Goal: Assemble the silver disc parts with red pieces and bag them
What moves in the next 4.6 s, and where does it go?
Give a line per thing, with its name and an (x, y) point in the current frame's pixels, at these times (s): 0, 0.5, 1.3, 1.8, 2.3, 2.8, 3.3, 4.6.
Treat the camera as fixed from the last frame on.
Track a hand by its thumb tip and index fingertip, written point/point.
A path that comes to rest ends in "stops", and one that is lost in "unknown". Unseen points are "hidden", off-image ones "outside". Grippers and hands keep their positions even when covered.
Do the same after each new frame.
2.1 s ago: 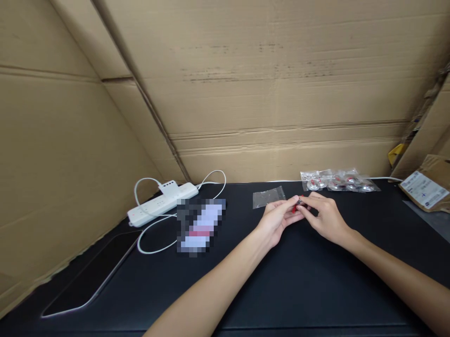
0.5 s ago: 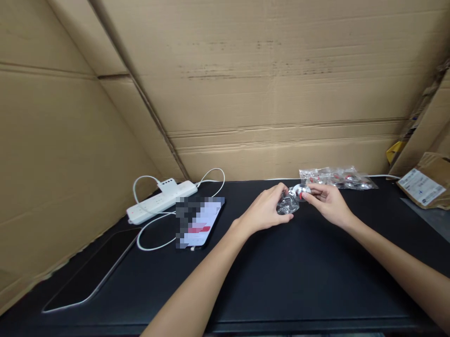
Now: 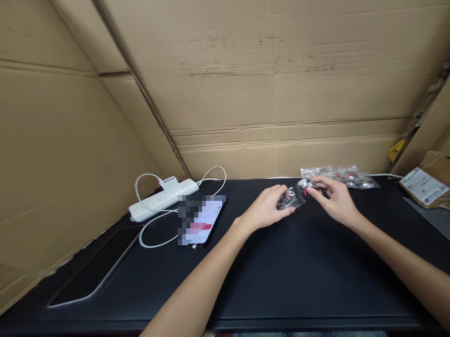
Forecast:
silver disc assembly with red piece: (304, 186) (298, 198) (297, 200) (299, 200) (302, 205) (295, 206) (298, 207) (300, 223)
small clear plastic bag: (291, 198) (290, 201) (293, 219) (295, 217) (298, 220) (294, 204) (298, 202) (299, 218)
left hand: (294, 208)/(288, 203) (301, 211)/(292, 204) (303, 207)/(304, 199) (306, 205)/(303, 195) (307, 204)/(306, 193) (298, 191)/(299, 189) (297, 196)/(299, 198) (288, 203)/(290, 199)
right hand: (307, 189)/(305, 184) (300, 200)/(296, 196) (301, 204)/(297, 199) (303, 198)/(303, 200) (302, 203)/(302, 203) (302, 200)/(301, 200) (304, 195)/(308, 180) (306, 201)/(301, 195)

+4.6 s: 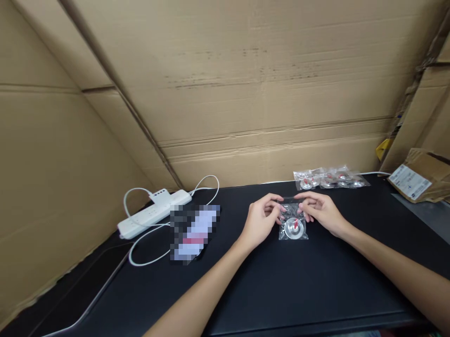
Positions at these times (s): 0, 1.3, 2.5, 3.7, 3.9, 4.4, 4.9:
silver disc assembly with red piece: (295, 227) (294, 223) (296, 224) (295, 228) (294, 226) (273, 199) (302, 182)
small clear plastic bag: (293, 222) (293, 220) (295, 222) (295, 223) (293, 221) (271, 196) (301, 180)
left hand: (281, 207)/(284, 203) (284, 206)/(285, 200) (288, 212)/(289, 220) (284, 211)/(284, 217) (286, 211)/(287, 216) (265, 190)/(266, 194) (291, 169)/(292, 174)
right hand: (299, 205)/(294, 198) (299, 205)/(299, 197) (296, 213)/(297, 214) (299, 210)/(299, 213) (299, 210)/(298, 211) (312, 194)/(310, 193) (330, 181)/(327, 177)

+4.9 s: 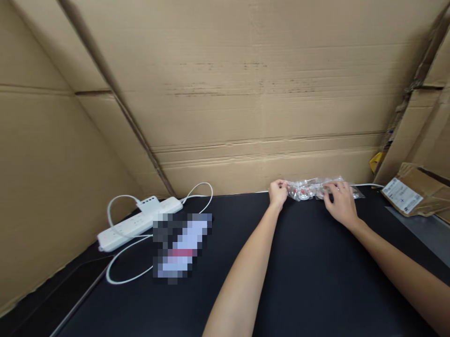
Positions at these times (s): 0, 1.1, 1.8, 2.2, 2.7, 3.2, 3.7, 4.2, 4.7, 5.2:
pile of bagged silver discs: (326, 189) (312, 190) (276, 193) (277, 194) (272, 194) stops
second small clear plastic bag: hidden hidden hidden hidden (308, 195) (315, 194) (274, 225) (283, 234) (281, 229) (278, 229)
silver disc shell: hidden hidden hidden hidden hidden (315, 195) (276, 224) (284, 238) (282, 234) (278, 232)
left hand: (288, 179)/(289, 184) (314, 205)/(302, 188) (281, 202)/(276, 190) (284, 200)/(278, 185) (300, 197)/(301, 189) (295, 201)/(293, 206) (283, 214)/(282, 204) (291, 224)/(285, 204) (291, 220)/(288, 216) (283, 210)/(287, 215)
right hand: (327, 192)/(324, 188) (315, 199)/(315, 190) (298, 199)/(295, 185) (301, 200)/(303, 191) (317, 197)/(314, 197) (321, 186)/(319, 188) (285, 236)/(275, 226) (290, 217)/(284, 219) (296, 206)/(292, 205) (287, 221)/(279, 207)

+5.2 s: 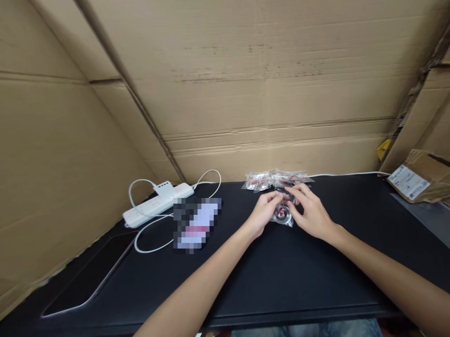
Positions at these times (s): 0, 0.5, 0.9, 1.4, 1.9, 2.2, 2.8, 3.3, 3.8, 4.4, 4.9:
second small clear plastic bag: (283, 211) (284, 209) (286, 196) (285, 194) (278, 191) (277, 192) (271, 190) (278, 201) (260, 209) (262, 205) (247, 206)
silver disc shell: (282, 213) (286, 210) (286, 196) (280, 196) (282, 195) (289, 196) (299, 184) (298, 185) (294, 189) (291, 193) (284, 198)
left hand: (287, 193)/(291, 198) (293, 208)/(293, 193) (286, 196)/(283, 193) (281, 188)/(279, 191) (274, 183)/(272, 186) (277, 184)/(274, 187) (262, 189)/(257, 184) (268, 203)/(277, 204) (255, 209)/(256, 206) (259, 200)/(261, 197) (289, 199)/(287, 192)
right hand: (291, 203)/(283, 191) (295, 196)/(293, 199) (296, 191)/(298, 189) (295, 195)/(290, 195) (296, 194)/(291, 192) (295, 194)/(297, 191) (303, 187)/(304, 183) (303, 186)/(303, 183) (300, 190)/(298, 183) (295, 193)/(294, 189) (287, 203)/(286, 193)

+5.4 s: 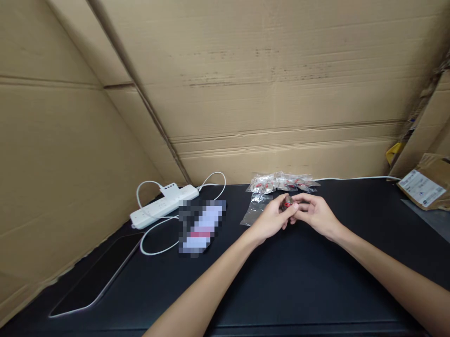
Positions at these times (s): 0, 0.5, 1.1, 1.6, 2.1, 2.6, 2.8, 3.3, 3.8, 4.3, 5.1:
silver disc shell: (287, 203) (286, 206) (287, 205) (279, 208) (287, 211) (287, 216) (291, 219) (297, 206) (284, 196) (289, 199) (290, 201)
silver disc cap with red center: (289, 202) (289, 205) (290, 203) (312, 207) hidden hidden hidden hidden (312, 207) stops
small red plastic piece: hidden hidden hidden (277, 208) (281, 212) (286, 216) (289, 211) (296, 201) (302, 191) (296, 199) (295, 200)
left hand: (300, 205)/(298, 202) (289, 204)/(292, 204) (289, 195)/(289, 205) (278, 194)/(286, 204) (295, 198)/(298, 207) (289, 191)/(303, 209) (295, 194)/(310, 212) (301, 204)/(306, 205) (282, 188)/(290, 190) (291, 194)/(295, 196) (293, 196)/(297, 200)
right hand: (289, 214)/(289, 202) (289, 214)/(286, 201) (294, 208)/(292, 199) (316, 203)/(312, 203) (293, 213)/(287, 210) (289, 218)/(290, 220) (293, 218)/(295, 223) (298, 205)/(308, 217) (303, 193)/(302, 193) (298, 201)/(293, 197) (296, 201)/(293, 196)

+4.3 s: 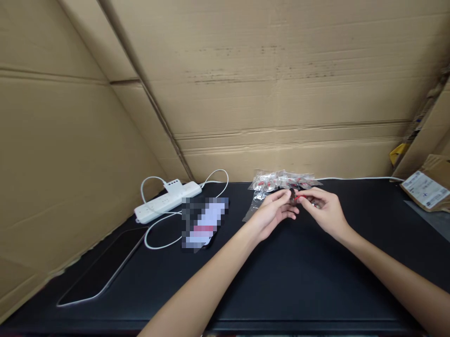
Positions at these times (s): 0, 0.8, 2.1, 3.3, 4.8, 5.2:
left hand: (294, 192)/(298, 194) (296, 194)/(300, 198) (298, 197)/(302, 193) (292, 191)/(297, 189) (298, 197)/(301, 194) (299, 197)/(300, 204)
right hand: (300, 199)/(296, 195) (298, 199)/(296, 194) (300, 200)/(297, 201) (300, 199)/(298, 195) (300, 202)/(296, 200) (298, 204)/(296, 205)

